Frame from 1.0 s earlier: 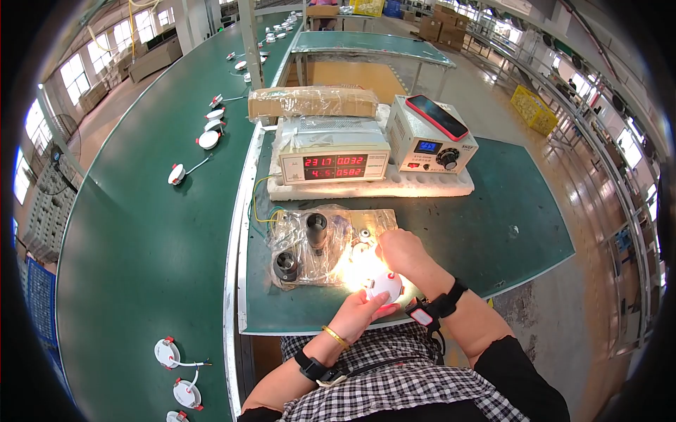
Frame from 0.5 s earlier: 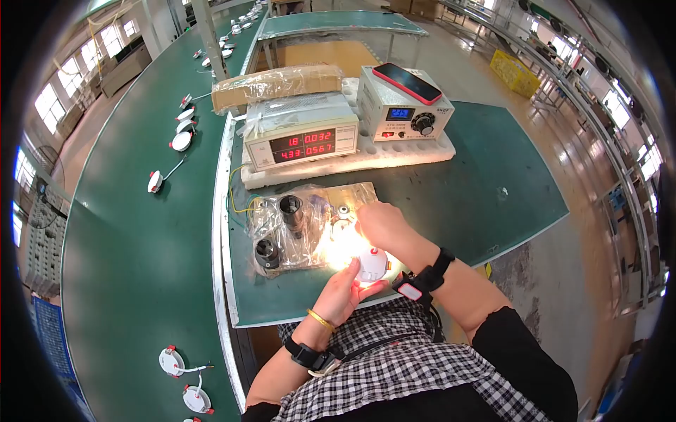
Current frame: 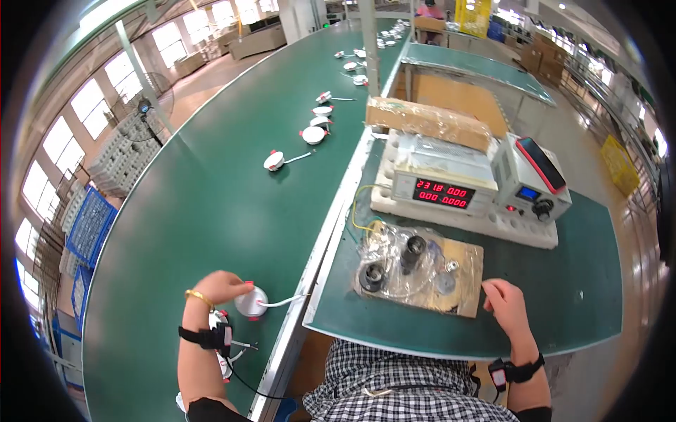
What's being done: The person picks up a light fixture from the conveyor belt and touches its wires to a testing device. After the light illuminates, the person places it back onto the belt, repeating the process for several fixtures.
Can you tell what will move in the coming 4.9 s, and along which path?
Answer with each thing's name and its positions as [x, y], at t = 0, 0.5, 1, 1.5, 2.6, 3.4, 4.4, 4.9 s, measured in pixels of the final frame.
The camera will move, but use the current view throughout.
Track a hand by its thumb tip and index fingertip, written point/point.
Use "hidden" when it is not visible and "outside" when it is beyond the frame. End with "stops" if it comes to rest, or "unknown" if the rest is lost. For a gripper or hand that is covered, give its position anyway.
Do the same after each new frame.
white round downlight with red clips: [275, 160] [277, 160] [370, 249] [461, 338] [457, 327] [452, 325] stops
left hand: [252, 290]/[241, 288] [280, 175]/[270, 155] [356, 249]/[363, 249] [455, 297]/[474, 271] [456, 333]/[458, 321] [453, 326]/[459, 327] stops
right hand: [486, 288]/[483, 290] [510, 276]/[505, 280] [451, 248]/[442, 235] [467, 302]/[460, 306] [471, 282]/[473, 285] [462, 283]/[466, 285] stops

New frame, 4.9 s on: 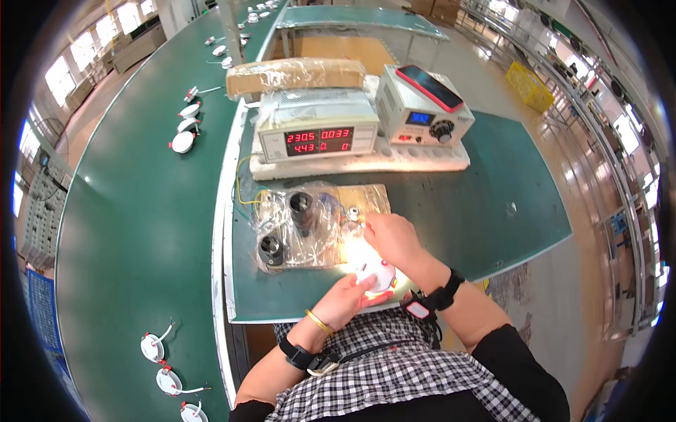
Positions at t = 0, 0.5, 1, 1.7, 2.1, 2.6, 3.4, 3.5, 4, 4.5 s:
white round downlight with red clips: [376, 275] [375, 276] [181, 329] stops
white round downlight with red clips: [183, 141] [183, 141] [183, 141] [193, 145] [329, 252] [395, 307] [393, 276] [399, 278] [377, 275] [372, 267]
left hand: [373, 277]/[386, 275] [363, 272]/[380, 272] [162, 263]/[155, 259] [198, 152]/[186, 153] [317, 281]/[326, 237] [357, 250]/[379, 217] [373, 283]/[371, 264] [377, 284]/[375, 268] [379, 282]/[385, 271] [366, 270]/[380, 268]
right hand: [368, 229]/[374, 229] [366, 230]/[369, 228] [395, 220]/[396, 225] [413, 198]/[411, 202] [369, 200]/[346, 197] [381, 259]/[369, 262] [405, 227]/[392, 223] [407, 226]/[398, 226] [375, 230]/[380, 234] [369, 226]/[375, 229]

